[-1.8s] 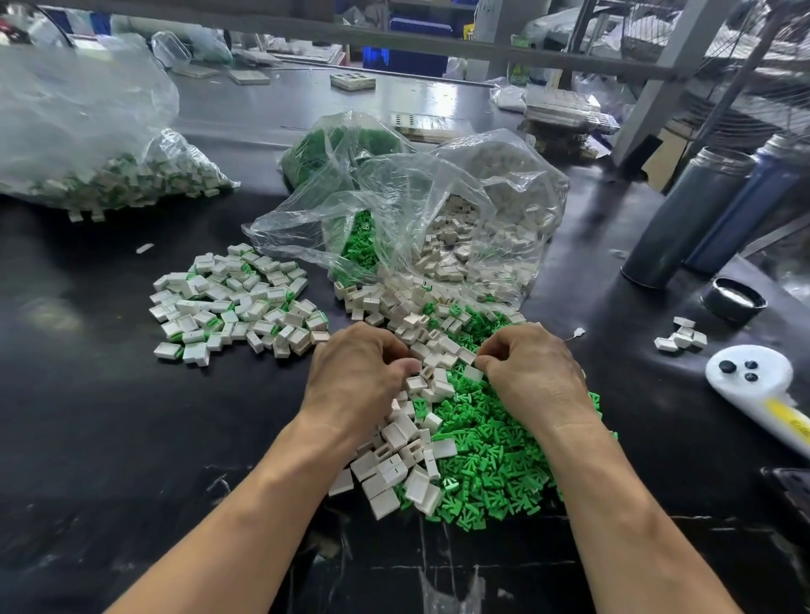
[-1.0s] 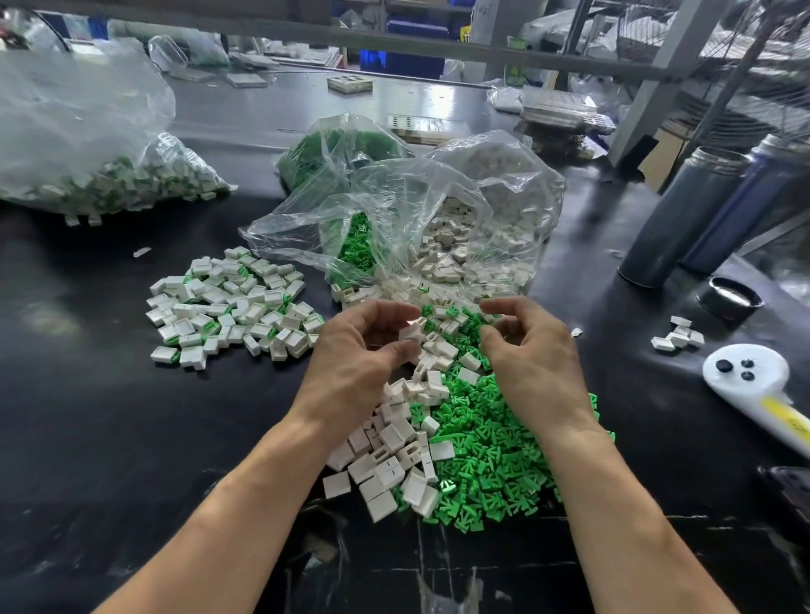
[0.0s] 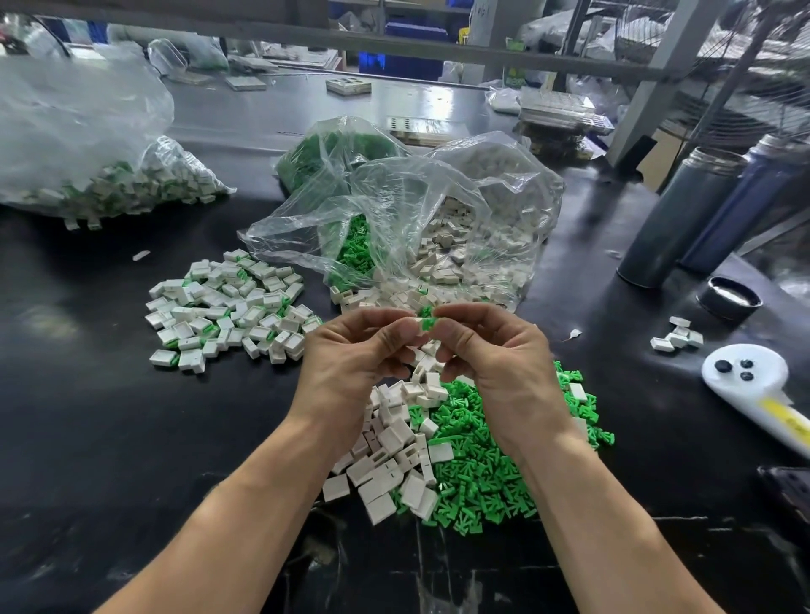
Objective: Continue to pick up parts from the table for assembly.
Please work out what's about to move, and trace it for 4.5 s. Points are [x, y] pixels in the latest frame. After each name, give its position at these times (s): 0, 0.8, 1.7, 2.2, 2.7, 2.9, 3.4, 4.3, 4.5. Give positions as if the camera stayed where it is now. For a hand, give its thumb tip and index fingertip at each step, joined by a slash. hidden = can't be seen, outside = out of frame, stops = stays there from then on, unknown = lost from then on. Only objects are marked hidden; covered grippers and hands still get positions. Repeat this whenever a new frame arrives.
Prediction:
small white plastic housing: [416, 325] [419, 326] [415, 334] [415, 329] [415, 327] [417, 328] [417, 328] [448, 342] [451, 342]
small green plastic clip: [428, 324] [427, 326] [423, 337] [423, 330] [422, 330] [426, 329] [424, 330] [462, 341] [464, 342]
left hand: [419, 328]/[416, 322] [422, 330]/[417, 324] [412, 341]/[418, 329] [417, 336]/[419, 326] [416, 333]/[420, 326] [416, 338]/[420, 330] [416, 335]/[422, 325] [458, 354]/[457, 343] [459, 353]/[460, 343]
right hand: [435, 328]/[435, 317] [431, 331]/[437, 321] [431, 340]/[425, 335] [430, 338]/[423, 327] [426, 335]/[422, 329] [428, 334]/[429, 330] [428, 336]/[425, 328] [457, 304]/[421, 330] [460, 307]/[421, 329]

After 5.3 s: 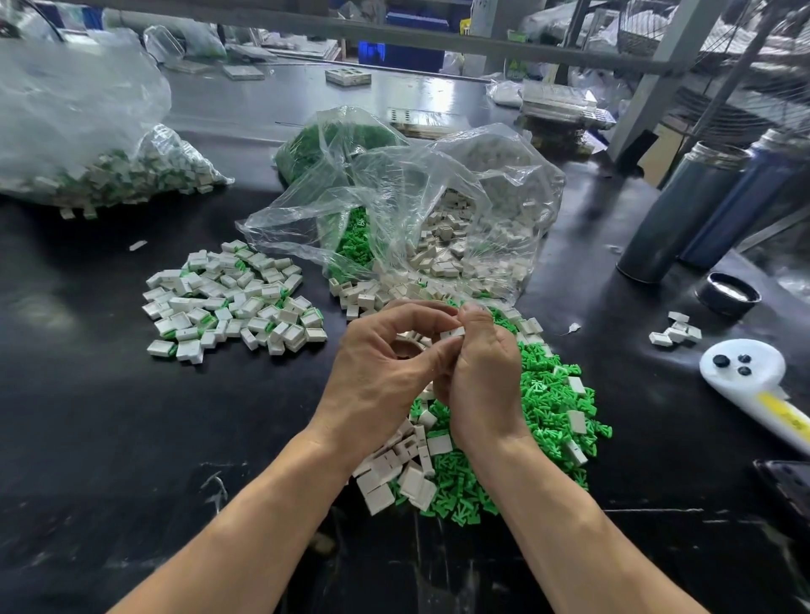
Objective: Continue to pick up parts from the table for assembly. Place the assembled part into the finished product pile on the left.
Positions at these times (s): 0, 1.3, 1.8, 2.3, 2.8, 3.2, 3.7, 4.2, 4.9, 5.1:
small white plastic housing: [452, 333] hidden [309, 328] [308, 341] stops
small green plastic clip: hidden hidden hidden hidden [481, 309] [452, 305] [449, 304] [441, 307] [431, 320] [430, 322]
left hand: [457, 341]/[458, 333] [375, 332]/[366, 325] [318, 327]/[309, 314] [437, 357]/[416, 370] [421, 331]/[417, 328] [418, 321]/[413, 303] [406, 308]/[410, 299] [419, 321]/[413, 310] [428, 329]/[429, 317] [423, 334]/[434, 315]
right hand: [465, 299]/[417, 322] [453, 308]/[449, 327] [489, 323]/[488, 332] [474, 349]/[484, 350] [481, 307]/[479, 311] [452, 319]/[453, 295] [449, 312]/[453, 300] [448, 311]/[446, 301] [436, 322]/[436, 315] [436, 325]/[436, 314]

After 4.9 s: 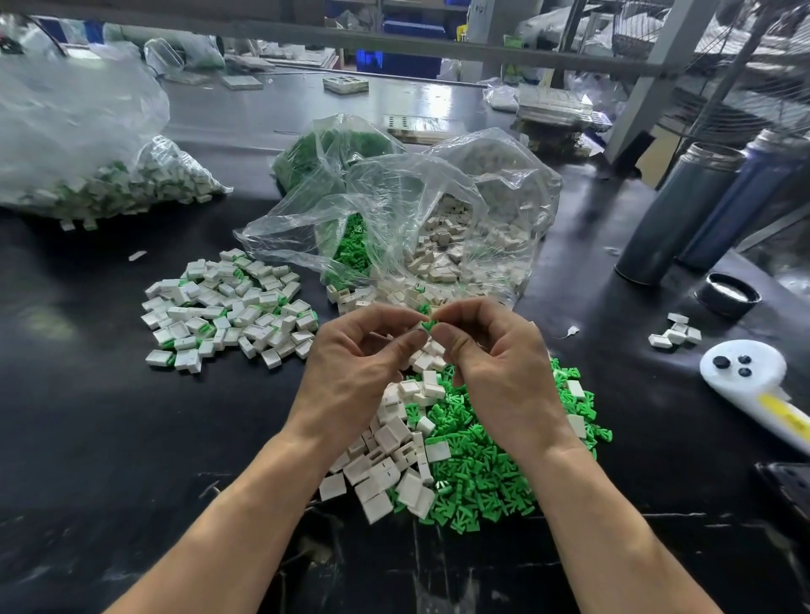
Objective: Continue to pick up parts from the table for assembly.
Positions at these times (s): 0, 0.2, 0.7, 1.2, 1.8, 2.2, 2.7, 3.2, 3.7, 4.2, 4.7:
small white plastic housing: [416, 328] [415, 330] [413, 325] [409, 339] [412, 346] [415, 340] [417, 330] [451, 350] [447, 335] [452, 338] [449, 342]
small green plastic clip: [428, 325] [426, 328] [421, 327] [416, 341] [419, 346] [424, 339] [430, 329] [463, 350] [457, 337] [459, 340] hidden
left hand: [425, 335]/[426, 322] [420, 340]/[431, 321] [415, 331]/[410, 328] [404, 350]/[408, 341] [405, 358]/[412, 349] [411, 349]/[417, 344] [421, 336]/[417, 332] [452, 358]/[451, 352] [446, 346]/[445, 344] [450, 349]/[452, 345] [449, 354]/[450, 345]
right hand: [432, 328]/[433, 321] [432, 330]/[432, 320] [424, 332]/[424, 328] [421, 350]/[421, 349] [422, 358]/[420, 356] [424, 347]/[420, 346] [459, 295]/[420, 332] [462, 304]/[426, 351] [461, 294]/[417, 338] [457, 308]/[415, 336] [458, 312]/[408, 332]

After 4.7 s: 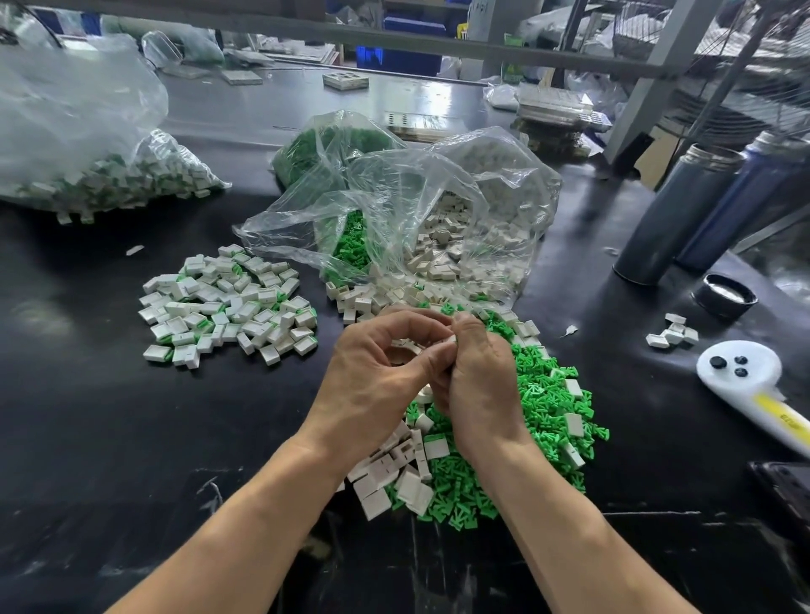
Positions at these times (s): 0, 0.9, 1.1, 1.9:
small white plastic housing: [449, 339] [414, 331] hidden hidden
left hand: [449, 352]/[450, 343] [426, 342]/[421, 325] [386, 335]/[376, 320] [314, 331]/[304, 325]
right hand: [458, 310]/[408, 330] [430, 318]/[423, 330] [442, 310]/[434, 330] [434, 319]/[432, 345]

